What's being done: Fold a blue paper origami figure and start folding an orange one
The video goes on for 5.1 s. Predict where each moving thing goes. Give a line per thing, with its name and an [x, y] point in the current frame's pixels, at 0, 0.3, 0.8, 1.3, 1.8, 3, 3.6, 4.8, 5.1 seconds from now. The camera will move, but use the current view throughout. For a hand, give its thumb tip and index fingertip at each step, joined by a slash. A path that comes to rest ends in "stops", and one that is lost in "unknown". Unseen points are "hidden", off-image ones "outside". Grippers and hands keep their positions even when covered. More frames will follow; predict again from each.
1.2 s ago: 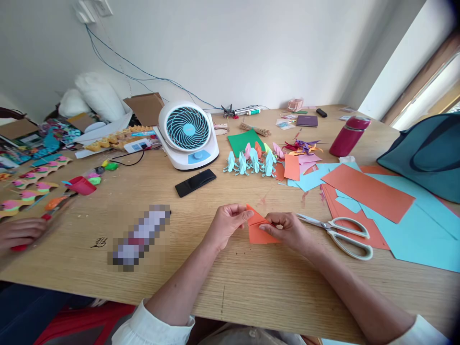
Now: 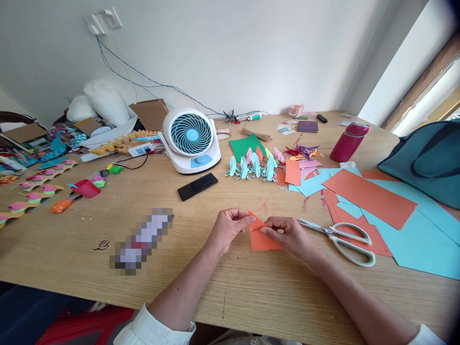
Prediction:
orange folded origami paper: [262, 235] [261, 236] [261, 231] [267, 230] [272, 233] [265, 229] [269, 219] [253, 204] [253, 203]
left hand: [259, 218]/[252, 222] [257, 216]/[249, 220] [257, 213]/[251, 222] [264, 224]/[258, 229] [261, 225]/[256, 234] [259, 217]/[252, 228] [258, 214]/[253, 224] [244, 203]/[238, 213] [244, 202]/[240, 211]
right hand: [260, 229]/[270, 238] [259, 230]/[270, 240] [260, 225]/[268, 235] [262, 223]/[266, 228] [261, 225]/[265, 227] [262, 225]/[267, 235] [271, 213]/[273, 228] [266, 220]/[263, 236] [263, 225]/[263, 236]

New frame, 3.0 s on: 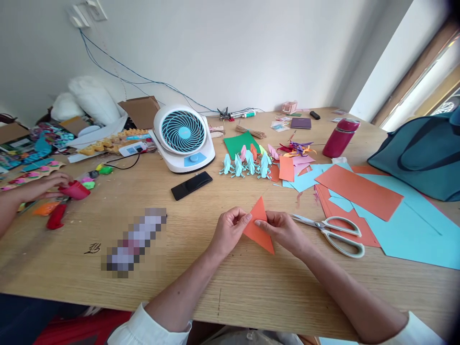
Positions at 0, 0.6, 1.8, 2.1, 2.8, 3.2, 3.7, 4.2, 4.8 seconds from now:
orange folded origami paper: [259, 226] [262, 216] [247, 202] [247, 200] [245, 198] [244, 198] [244, 199] [254, 203] [258, 202]
left hand: [252, 214]/[246, 226] [251, 211]/[247, 222] [237, 201]/[232, 211] [237, 200]/[234, 209] [243, 205]/[241, 210] [252, 215]/[249, 219] [255, 218]/[248, 221] [257, 219]/[251, 219] [244, 208]/[246, 211]
right hand: [255, 223]/[260, 232] [264, 209]/[267, 225] [260, 217]/[257, 232] [257, 222]/[257, 233] [259, 221]/[258, 232] [257, 223]/[258, 233] [255, 224]/[258, 235] [251, 224]/[255, 231] [253, 221]/[257, 230]

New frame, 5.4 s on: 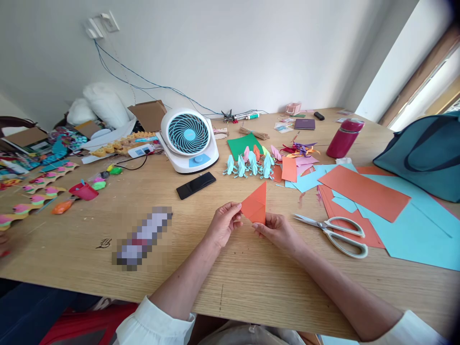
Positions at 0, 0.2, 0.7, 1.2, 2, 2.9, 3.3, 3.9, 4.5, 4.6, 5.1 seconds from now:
orange folded origami paper: [256, 205] [256, 204] [265, 226] [255, 217] [255, 212] [254, 204] [250, 203] [254, 218] [246, 235] [246, 240] [246, 248]
left hand: [244, 205]/[241, 210] [244, 204]/[239, 211] [253, 214]/[249, 223] [244, 206]/[238, 214] [265, 213]/[265, 216] [262, 211]/[260, 209] [249, 202]/[248, 198] [245, 207]/[246, 205] [256, 222]/[252, 216] [258, 226]/[251, 221] [246, 229]/[250, 225]
right hand: [251, 225]/[257, 231] [252, 225]/[253, 228] [262, 213]/[263, 217] [285, 194]/[284, 201] [270, 210]/[267, 211] [268, 207]/[263, 211] [284, 195]/[281, 191] [284, 197]/[281, 192] [262, 223]/[256, 214] [260, 229]/[254, 220] [260, 242]/[252, 235]

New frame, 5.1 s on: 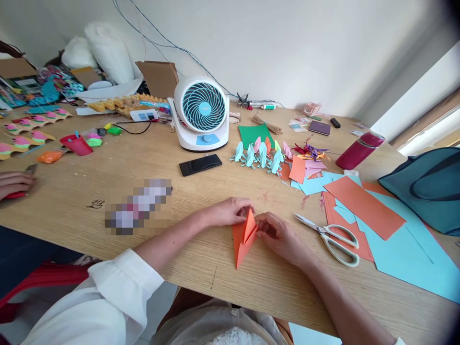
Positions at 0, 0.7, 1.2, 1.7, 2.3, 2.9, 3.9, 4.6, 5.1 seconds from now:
orange folded origami paper: [244, 237] [243, 245] [241, 249] [249, 252] [251, 251] [248, 248] stops
left hand: [247, 219]/[252, 216] [238, 249]/[239, 236] [237, 257]/[244, 237] [246, 246]/[244, 240] [247, 243]/[244, 241] [235, 234]/[233, 236] [227, 231]/[226, 233] [228, 230]/[227, 232] [225, 228]/[229, 232]
right hand: [259, 234]/[253, 226] [253, 240]/[248, 230] [252, 239]/[251, 240] [265, 241]/[265, 248] [266, 241]/[263, 242] [253, 238]/[258, 245] [256, 240]/[257, 247] [249, 243]/[252, 246] [251, 241]/[251, 246]

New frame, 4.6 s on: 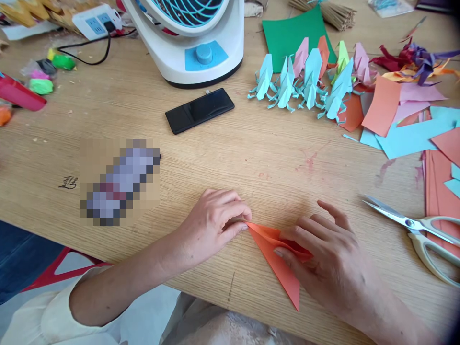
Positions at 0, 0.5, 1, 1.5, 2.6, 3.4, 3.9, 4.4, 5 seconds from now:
left hand: [248, 222]/[247, 226] [243, 220]/[249, 227] [247, 222]/[246, 229] [246, 220]/[247, 227] [245, 219]/[246, 225] [239, 240]/[258, 227] [235, 245]/[253, 227] [237, 242]/[253, 225] [239, 247]/[254, 226]
right hand: [282, 246]/[287, 250] [285, 243]/[285, 250] [286, 239]/[284, 248] [284, 234]/[290, 248] [284, 229]/[293, 241] stops

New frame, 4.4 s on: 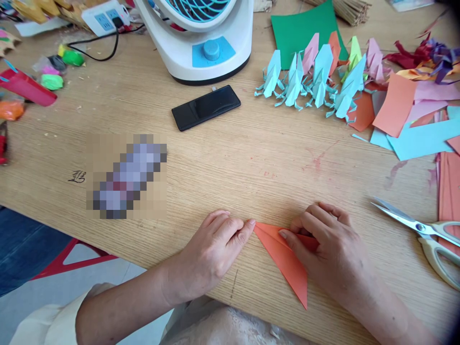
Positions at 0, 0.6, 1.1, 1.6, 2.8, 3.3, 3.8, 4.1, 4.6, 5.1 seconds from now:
left hand: [241, 239]/[257, 224] [243, 244]/[258, 225] [249, 251]/[266, 230] [245, 251]/[267, 232] [263, 272]/[273, 236] [262, 274]/[274, 238] [262, 274]/[275, 239] [267, 278]/[277, 240] [278, 294]/[283, 243] [278, 295]/[284, 244]
right hand: [288, 228]/[297, 240] [287, 228]/[297, 239] [288, 228]/[297, 239] [291, 228]/[296, 238] [307, 229]/[306, 231] [312, 229]/[313, 231] [312, 228]/[312, 230] [312, 229]/[313, 230] [314, 229]/[313, 231] [323, 287]/[298, 261]

